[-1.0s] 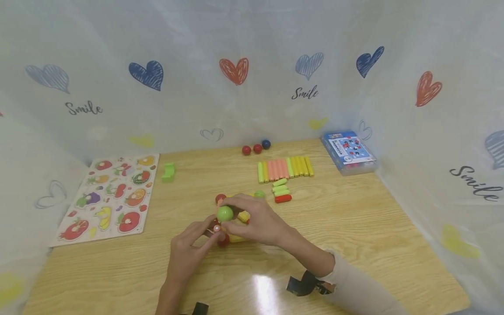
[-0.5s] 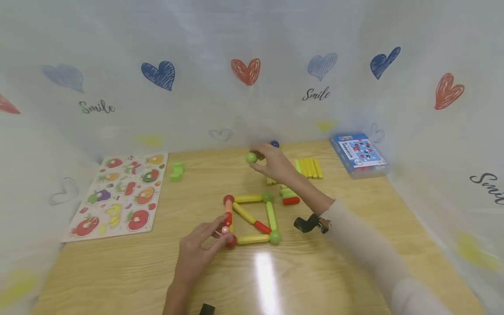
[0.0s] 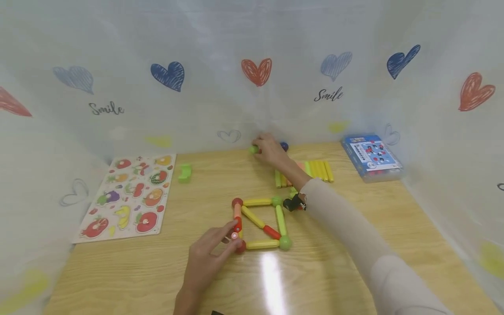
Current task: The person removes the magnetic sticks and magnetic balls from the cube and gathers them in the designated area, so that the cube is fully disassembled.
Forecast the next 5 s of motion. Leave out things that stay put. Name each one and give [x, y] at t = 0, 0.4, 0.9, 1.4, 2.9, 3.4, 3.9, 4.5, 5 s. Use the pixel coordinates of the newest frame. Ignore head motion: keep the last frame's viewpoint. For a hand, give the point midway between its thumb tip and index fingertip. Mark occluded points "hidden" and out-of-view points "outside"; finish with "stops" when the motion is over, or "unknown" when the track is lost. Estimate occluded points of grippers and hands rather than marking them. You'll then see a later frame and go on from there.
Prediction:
green magnetic ball: [254, 149] [250, 152] [251, 152] [257, 162] stops
short red magnetic stick: [238, 224] [238, 224] [238, 224] [238, 224] [302, 213] [298, 211] [306, 210] stops
pink magnetic stick: [235, 237] [233, 236] [232, 235] [232, 236] [236, 239] [236, 239] [235, 240] [251, 248] [262, 258]
left hand: [235, 238] [235, 237] [234, 237] [233, 236] [233, 239] [234, 239] [236, 244] [237, 249] [238, 249]
right hand: [251, 150] [248, 151] [249, 150] [241, 194] [305, 215] [292, 219] [235, 243] [249, 252] [264, 253]

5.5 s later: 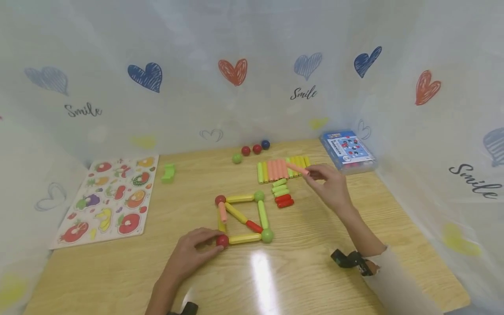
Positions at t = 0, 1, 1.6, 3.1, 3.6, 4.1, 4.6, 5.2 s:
pink magnetic stick: [297, 169] [311, 163] stops
pink magnetic stick: [222, 211] [222, 211] [222, 214] [320, 156] [317, 165] stops
right hand: [303, 175] [307, 175] [221, 221] [323, 161] [321, 172] [275, 227] [264, 244] [270, 244]

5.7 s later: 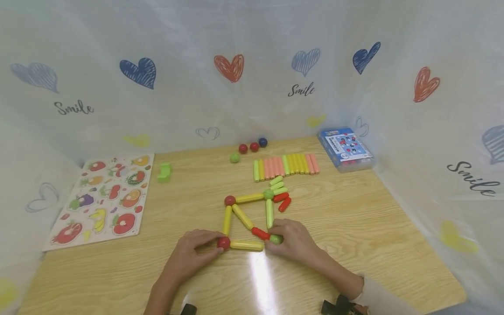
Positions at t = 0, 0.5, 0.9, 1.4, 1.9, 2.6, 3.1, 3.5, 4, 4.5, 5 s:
green magnetic ball: [276, 238] [283, 250] [289, 204] [286, 150] [275, 141] [271, 140] [315, 146] stops
short red magnetic stick: [261, 234] [261, 234] [261, 234] [261, 234] [261, 234] [261, 234] [261, 234] [261, 234] [254, 231] [273, 225] [286, 212]
right hand: [267, 245] [274, 253] [282, 208] [282, 152] [274, 142] [272, 142] [266, 151] [258, 225] [249, 235] [272, 227] [284, 215]

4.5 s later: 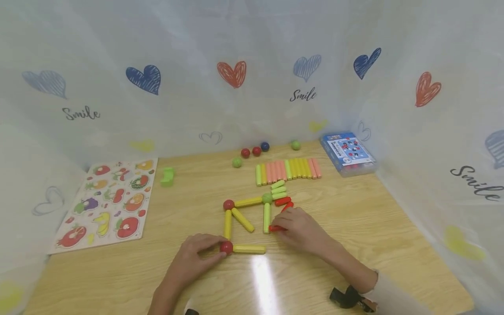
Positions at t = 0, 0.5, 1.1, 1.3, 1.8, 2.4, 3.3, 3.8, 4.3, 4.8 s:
short red magnetic stick: [276, 228] [288, 215] [282, 209] [281, 209] hidden hidden [283, 214] [283, 213] [282, 209] [287, 207]
right hand: [274, 230] [287, 218] [282, 211] [280, 211] [265, 223] [262, 209] [268, 195] [283, 206] [279, 209] [259, 217]

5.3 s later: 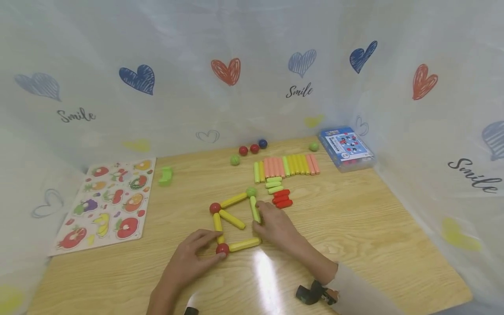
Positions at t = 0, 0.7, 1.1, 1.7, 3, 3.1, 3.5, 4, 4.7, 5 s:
long light green magnetic stick: [255, 210] [291, 173] [323, 159] [318, 157] [319, 162] stops
green magnetic ball: [251, 192] [251, 192] [251, 192] [251, 192] [267, 159] [271, 150] [274, 140] [272, 140] [272, 140] [280, 151]
right hand: [254, 217] [295, 181] [325, 164] [302, 170] [263, 161] [268, 153] [273, 143] [270, 144] [268, 145] [241, 193]

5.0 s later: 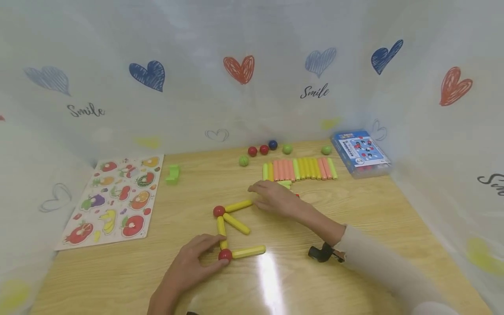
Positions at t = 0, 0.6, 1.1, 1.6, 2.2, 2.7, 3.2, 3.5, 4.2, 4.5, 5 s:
yellow magnetic stick: [239, 206] [237, 207] [248, 210] [327, 166] [338, 168] stops
yellow magnetic stick: [248, 252] [248, 252] [248, 252] [248, 252] [248, 252] [249, 252] [246, 255] [259, 238] [347, 164] [344, 166] [345, 169]
right hand: [250, 197] [243, 207] [254, 211] [332, 173] [343, 176] [266, 247] [256, 260] [271, 242] [351, 167] [347, 174] [286, 205]

